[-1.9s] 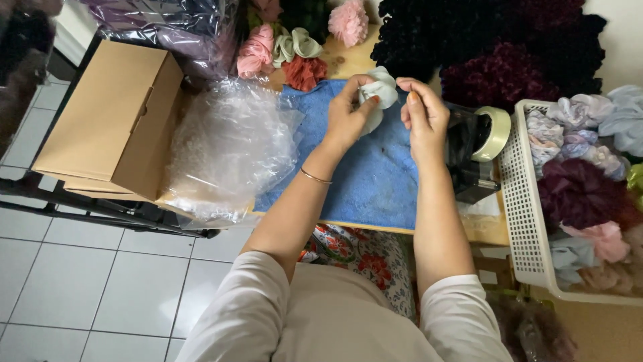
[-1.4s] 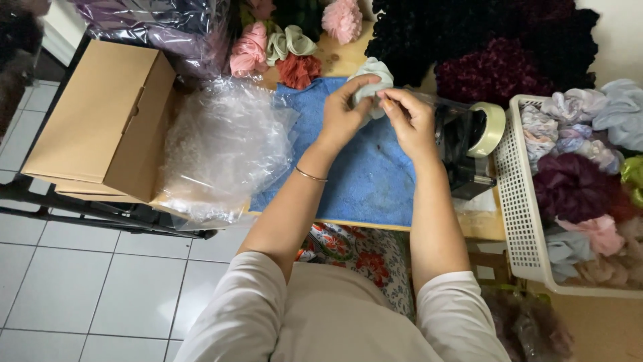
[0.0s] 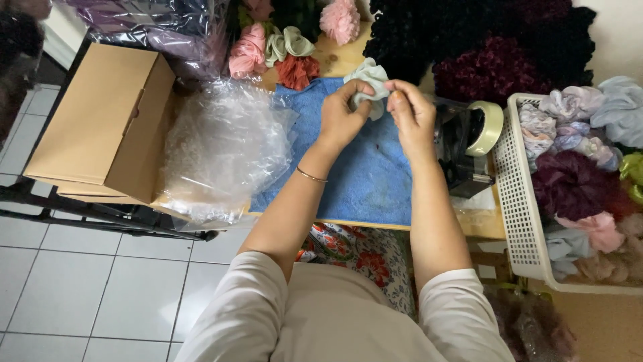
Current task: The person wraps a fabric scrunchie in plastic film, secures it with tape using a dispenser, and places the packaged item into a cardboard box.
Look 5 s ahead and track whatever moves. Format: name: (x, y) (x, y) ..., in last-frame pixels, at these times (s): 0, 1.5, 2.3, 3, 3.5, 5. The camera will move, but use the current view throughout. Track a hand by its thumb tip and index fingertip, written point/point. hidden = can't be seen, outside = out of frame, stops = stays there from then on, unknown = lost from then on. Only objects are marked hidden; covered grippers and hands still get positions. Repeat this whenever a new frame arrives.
left hand: (366, 104)/(372, 94) (374, 108)/(374, 80) (378, 106)/(374, 77) (371, 96)/(376, 83) (367, 101)/(365, 73) (366, 104)/(367, 77)
right hand: (398, 91)/(388, 84) (396, 94)/(387, 81) (393, 93)/(384, 85) (376, 102)/(381, 88) (405, 92)/(400, 84) (392, 95)/(385, 91)

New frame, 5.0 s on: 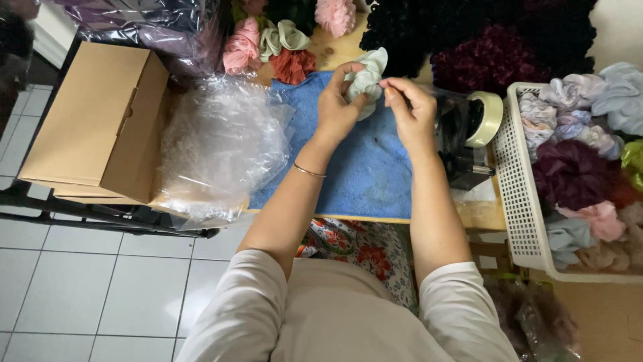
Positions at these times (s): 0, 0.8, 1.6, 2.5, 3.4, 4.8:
left hand: (363, 97)/(363, 70) (366, 105)/(372, 87) (369, 100)/(368, 92) (369, 97)/(369, 76) (366, 79)/(369, 74) (365, 99)/(360, 59)

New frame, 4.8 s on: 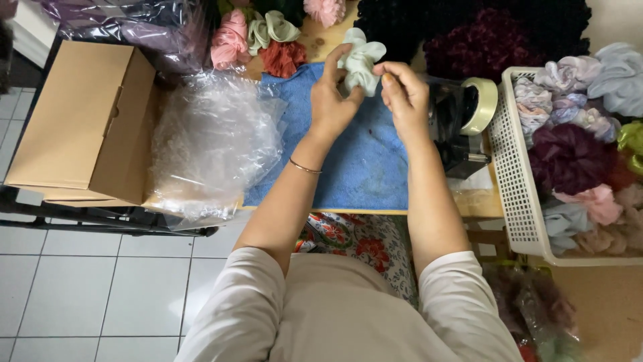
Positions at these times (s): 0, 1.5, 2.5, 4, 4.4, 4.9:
pale mint fabric scrunchie: (361, 62) (362, 62) (363, 66) (362, 76) stops
left hand: (357, 89)/(350, 48) (361, 87)/(370, 84) (356, 74)/(350, 89) (361, 80)/(355, 65) (362, 89)/(361, 74) (359, 82)/(354, 78)
right hand: (386, 76)/(377, 69) (383, 77)/(375, 78) (371, 90)/(364, 85) (376, 84)/(368, 78) (377, 79)/(372, 75) (388, 74)/(377, 77)

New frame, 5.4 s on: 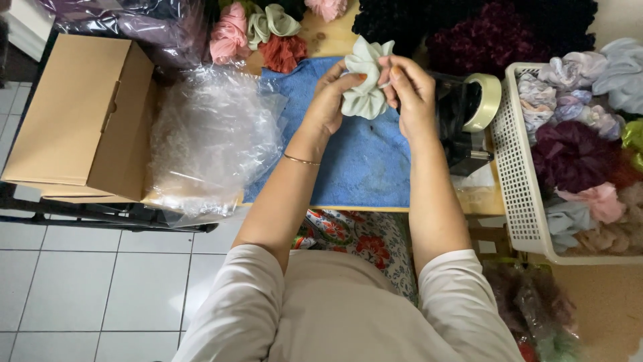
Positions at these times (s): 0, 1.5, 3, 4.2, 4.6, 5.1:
pale mint fabric scrunchie: (367, 78) (362, 80) (366, 77) (340, 58) (378, 70) (381, 75)
left hand: (363, 78)/(361, 63) (363, 71)/(355, 56) (367, 80)/(364, 43) (328, 52)/(328, 27) (372, 87)/(356, 31) (328, 78)/(331, 50)
right hand: (394, 69)/(380, 60) (381, 81)/(369, 76) (390, 77)/(380, 67) (382, 74)/(383, 63) (378, 77)/(396, 48) (385, 73)/(391, 49)

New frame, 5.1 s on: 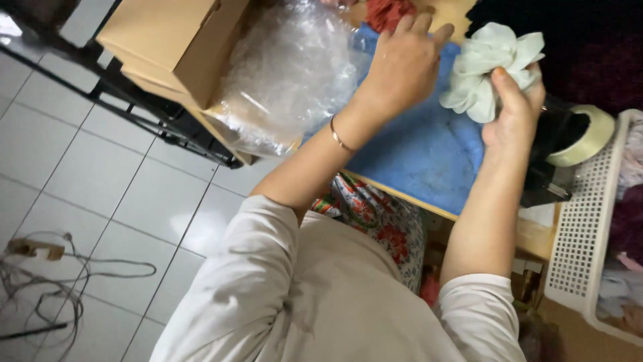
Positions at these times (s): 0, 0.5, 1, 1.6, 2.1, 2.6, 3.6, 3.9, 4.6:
pale mint fabric scrunchie: (490, 70) (477, 81) (468, 95) (472, 94) (451, 127) (395, 102) (510, 151) (499, 156) (449, 224)
clear plastic bag: hidden hidden hidden hidden hidden hidden (473, 92) (465, 107) (503, 105)
left hand: (433, 54)/(450, 25) (365, 37)/(377, 54) (348, 43)/(361, 54) (371, 13)/(380, 14) unknown
right hand: (497, 70)/(513, 47) (483, 82)/(502, 51) (482, 92)/(487, 69) (480, 95)/(497, 63) (457, 129)/(455, 61) (406, 102)/(412, 91) (536, 157)/(508, 117) (520, 157)/(498, 126) (448, 217)/(485, 170)

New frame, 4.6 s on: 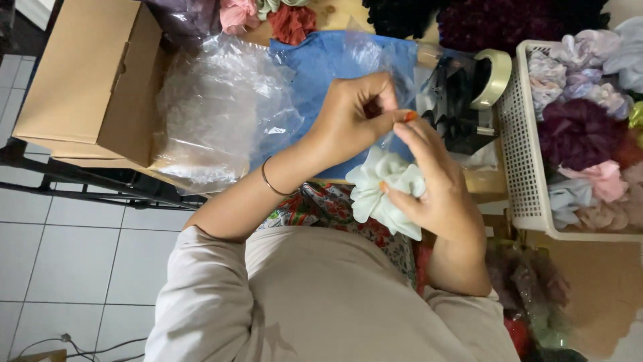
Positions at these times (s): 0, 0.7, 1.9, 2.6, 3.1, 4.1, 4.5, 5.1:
pale mint fabric scrunchie: (386, 191) (394, 175) (410, 162) (486, 177) (413, 179) (389, 133) (374, 156) (353, 130)
clear plastic bag: (387, 72) (394, 123) (365, 151) (383, 149) (364, 119) (401, 135) (382, 157) (367, 122)
left hand: (412, 111)/(392, 115) (404, 131)/(395, 117) (317, 133)/(315, 139) (348, 151)/(381, 124) (379, 151)/(435, 129) (397, 137)/(370, 58) (371, 156)/(371, 126) (338, 142)/(343, 130)
right hand: (387, 184)/(394, 132) (396, 159)/(396, 142) (414, 157)/(405, 169) (488, 183)/(548, 147) (407, 167)/(418, 155) (416, 128)/(408, 118) (383, 175)/(390, 127) (429, 178)/(437, 129)

